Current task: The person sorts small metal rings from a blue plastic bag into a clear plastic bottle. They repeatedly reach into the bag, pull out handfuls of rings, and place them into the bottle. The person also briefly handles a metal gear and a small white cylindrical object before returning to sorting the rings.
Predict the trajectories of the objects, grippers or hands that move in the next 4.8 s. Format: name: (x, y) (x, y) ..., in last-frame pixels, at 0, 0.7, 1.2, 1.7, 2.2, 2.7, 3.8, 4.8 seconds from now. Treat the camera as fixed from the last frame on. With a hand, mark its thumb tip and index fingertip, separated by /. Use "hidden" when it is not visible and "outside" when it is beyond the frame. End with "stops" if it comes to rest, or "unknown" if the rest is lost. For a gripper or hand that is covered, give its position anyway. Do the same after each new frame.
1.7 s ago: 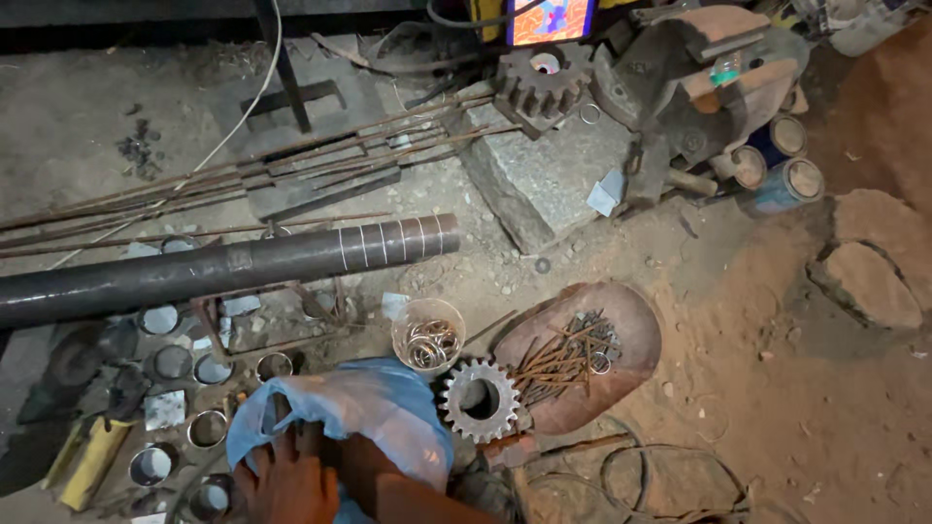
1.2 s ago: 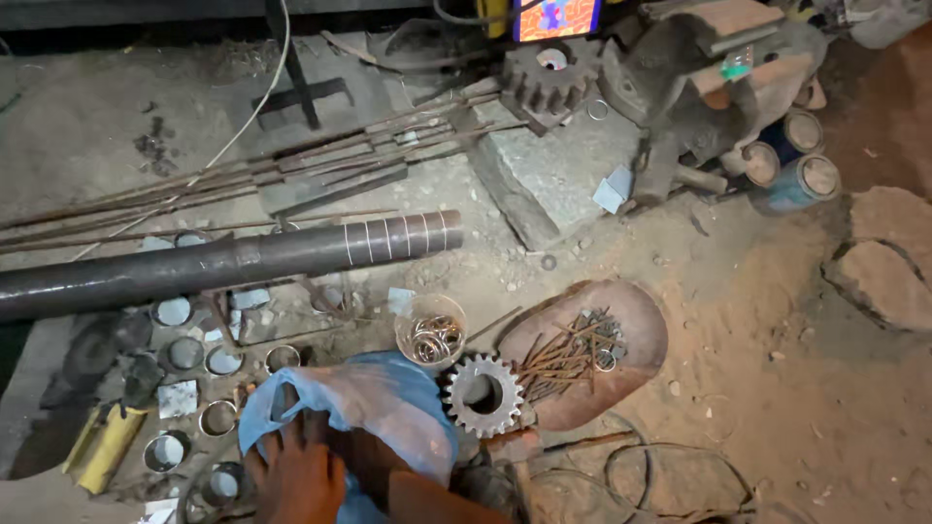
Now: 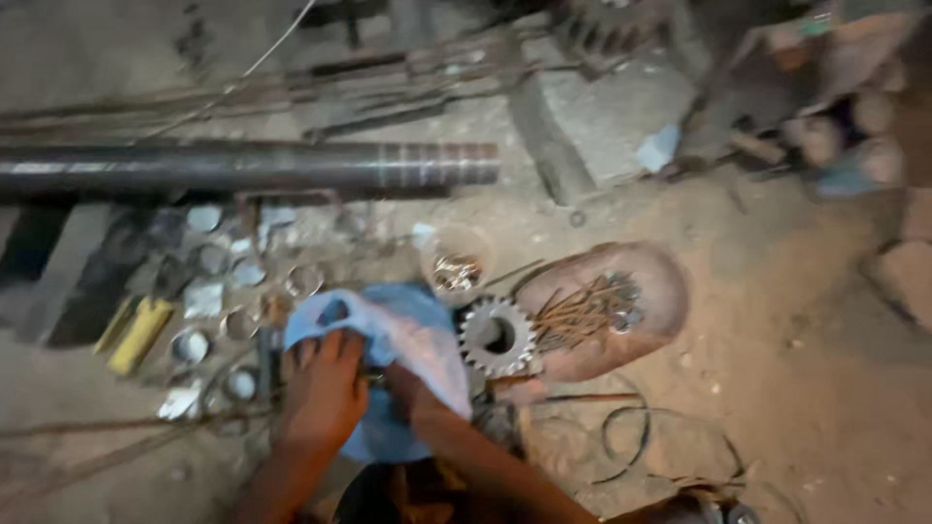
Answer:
clear plastic bottle: (456, 265) (456, 265) (459, 277) (459, 281) (457, 267) (454, 278) (472, 293) (472, 293)
handful of shiny metal rings: hidden (488, 270) (472, 261) (462, 270) (483, 249) (495, 244) hidden hidden
left hand: (359, 383)/(359, 344) (465, 318)/(424, 210) (475, 305)/(440, 236) (471, 304)/(446, 229) (479, 289)/(443, 237) (476, 307)/(451, 251) (362, 363)/(378, 331) (334, 407)/(334, 404)
right hand: (367, 364)/(367, 335) (488, 279)/(482, 257) (459, 280)/(456, 265) (460, 285)/(449, 268) (500, 263)/(462, 239) (510, 244)/(472, 230) (416, 412)/(404, 389) (370, 398)/(347, 378)

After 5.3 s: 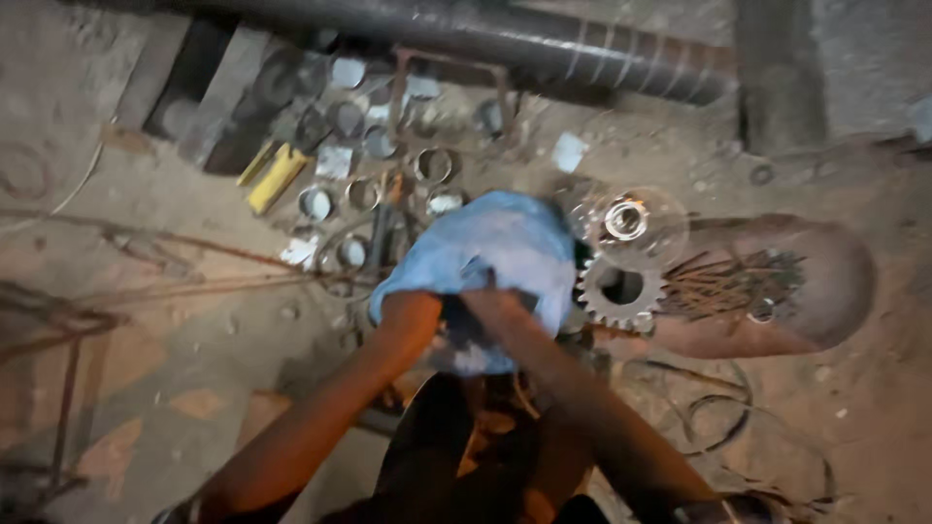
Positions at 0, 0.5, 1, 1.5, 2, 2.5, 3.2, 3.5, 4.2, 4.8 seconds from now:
blue plastic bag: (481, 269) (474, 280) (479, 285) (473, 282) (484, 282) (504, 310) (504, 310) (504, 310) (486, 289) (494, 271)
handful of shiny metal rings: hidden hidden hidden hidden (509, 342) (648, 231) hidden hidden hidden hidden
handful of shiny metal rings: hidden hidden hidden hidden hidden (499, 270) (638, 232) (635, 228) hidden hidden
left hand: (429, 319)/(430, 313) (427, 340)/(428, 333) (433, 327)/(433, 318) (435, 318)/(435, 306) (454, 327)/(463, 311) (504, 291)/(522, 270) (623, 250)/(680, 229) (584, 253)/(612, 245) (461, 293)/(468, 279) (487, 261)/(503, 241)
right hand: (454, 285)/(446, 242) (456, 290)/(451, 257) (464, 319)/(455, 296) (470, 340)/(459, 285) (515, 363)/(513, 326) (647, 263)/(664, 216) (700, 264)/(714, 236) (699, 303)/(710, 250) (596, 312)/(588, 284) (533, 297)/(528, 279)

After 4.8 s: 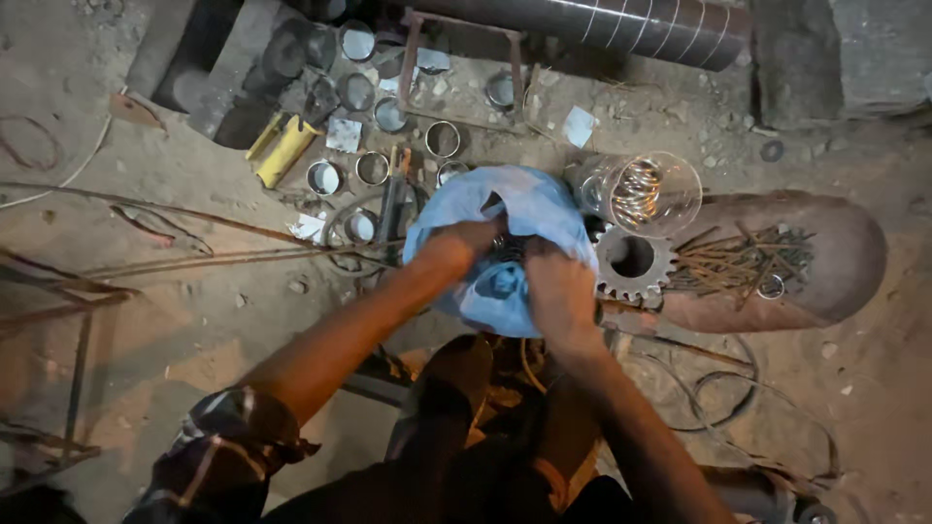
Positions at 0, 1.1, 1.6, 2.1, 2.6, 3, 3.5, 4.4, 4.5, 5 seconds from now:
blue plastic bag: (501, 245) (498, 245) (492, 245) (496, 244) (490, 241) (475, 240) (478, 236) (514, 253) stops
handful of shiny metal rings: hidden hidden hidden hidden (465, 192) (448, 229) (433, 242) (423, 265) (453, 247) (639, 145)
handful of shiny metal rings: hidden hidden hidden hidden hidden hidden hidden (542, 305) (597, 312) (650, 198)
left hand: (494, 235)/(511, 216) (506, 231)/(513, 217) (501, 243)/(507, 228) (482, 277)/(486, 261) (461, 215)/(458, 193) (451, 235)/(450, 211) (434, 243)/(432, 222) (450, 291)/(466, 267) (468, 274)/(474, 253) (650, 157)/(664, 106)
right hand: (540, 271)/(536, 254) (527, 257)/(519, 224) (524, 267)/(515, 237) (531, 261)/(526, 233) (497, 237)/(498, 204) (466, 246)/(466, 211) (457, 243)/(459, 213) (541, 329)/(529, 301) (595, 339)/(577, 290) (658, 235)/(670, 162)

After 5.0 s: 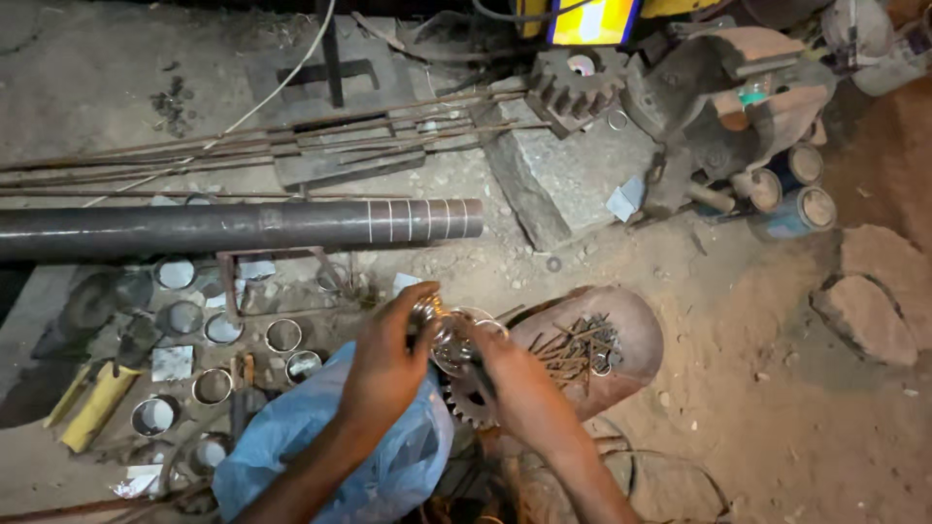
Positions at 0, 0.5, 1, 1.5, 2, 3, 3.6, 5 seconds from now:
handful of shiny metal rings: (427, 314) (427, 318) (471, 341) hidden hidden hidden hidden hidden
left hand: (439, 320)/(433, 283) (428, 327)/(424, 291) (455, 359)/(476, 312) (455, 365)/(478, 319) (450, 362)/(472, 312) (448, 326)/(447, 265) (464, 365)/(467, 297) (400, 511)/(394, 487)
right hand: (475, 374)/(460, 316) (461, 372)/(458, 324) (482, 380)/(498, 338) (482, 375)/(495, 326) (457, 395)/(478, 334) (465, 343)/(490, 276) (463, 350)/(467, 330) (484, 393)/(479, 357)

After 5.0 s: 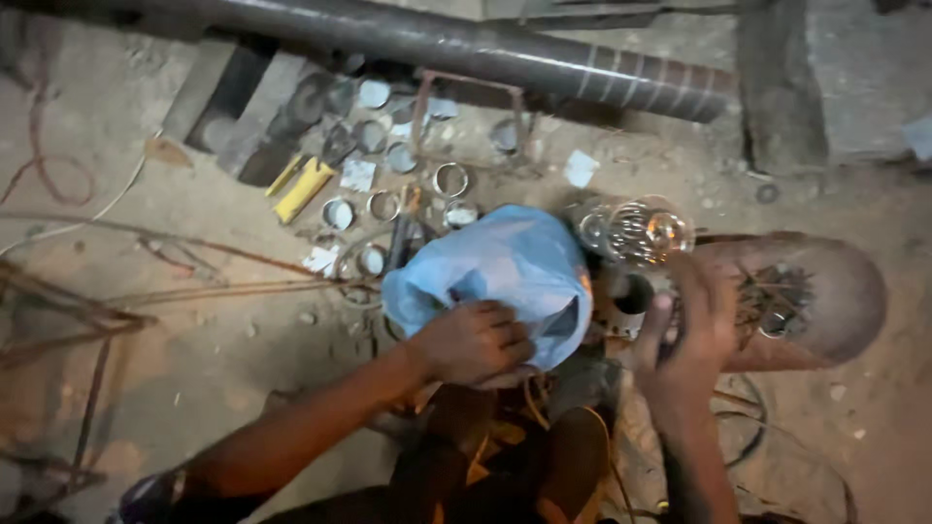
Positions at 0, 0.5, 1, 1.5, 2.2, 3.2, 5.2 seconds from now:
left hand: (520, 369)/(520, 348) (483, 285)/(492, 273) (466, 313)/(472, 303) (460, 334)/(483, 307) (618, 266)/(626, 249) (599, 274)/(594, 261) (347, 224)/(318, 205)
right hand: (651, 297)/(664, 258) (526, 336)/(503, 304) (488, 290)/(485, 280) (505, 324)/(500, 323) (677, 234)/(685, 200) (739, 346)/(754, 329) unknown

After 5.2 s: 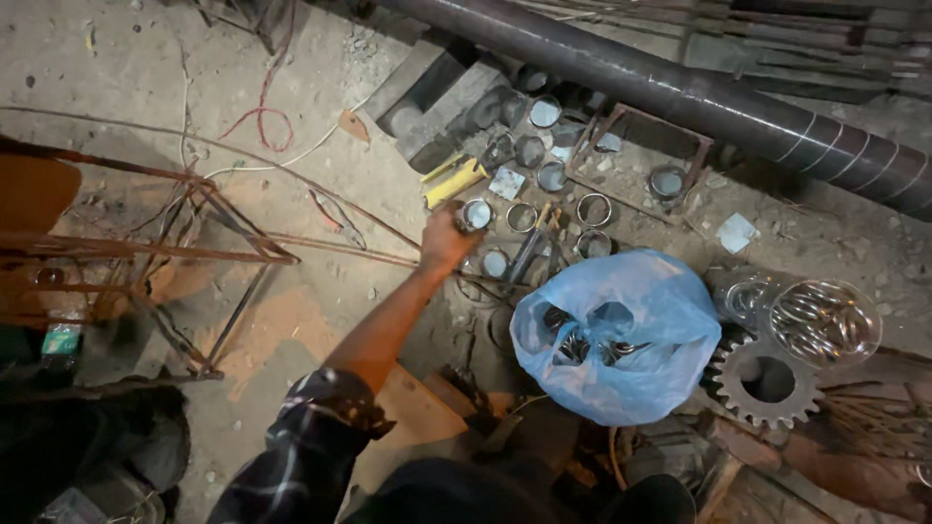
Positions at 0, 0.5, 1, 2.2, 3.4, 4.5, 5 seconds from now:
short metal cylinder with white inside: (475, 214) (475, 215) (511, 221) (674, 316) (686, 329) (706, 304) (713, 324)
thin rusty metal rod: hidden hidden hidden (707, 336) (693, 361) (683, 342) hidden
left hand: (486, 229)/(466, 205) (485, 230)/(465, 203) (509, 251)/(492, 201) (633, 344)/(648, 276) (642, 357)/(682, 299) (662, 304)/(677, 286) (663, 358)/(683, 345)

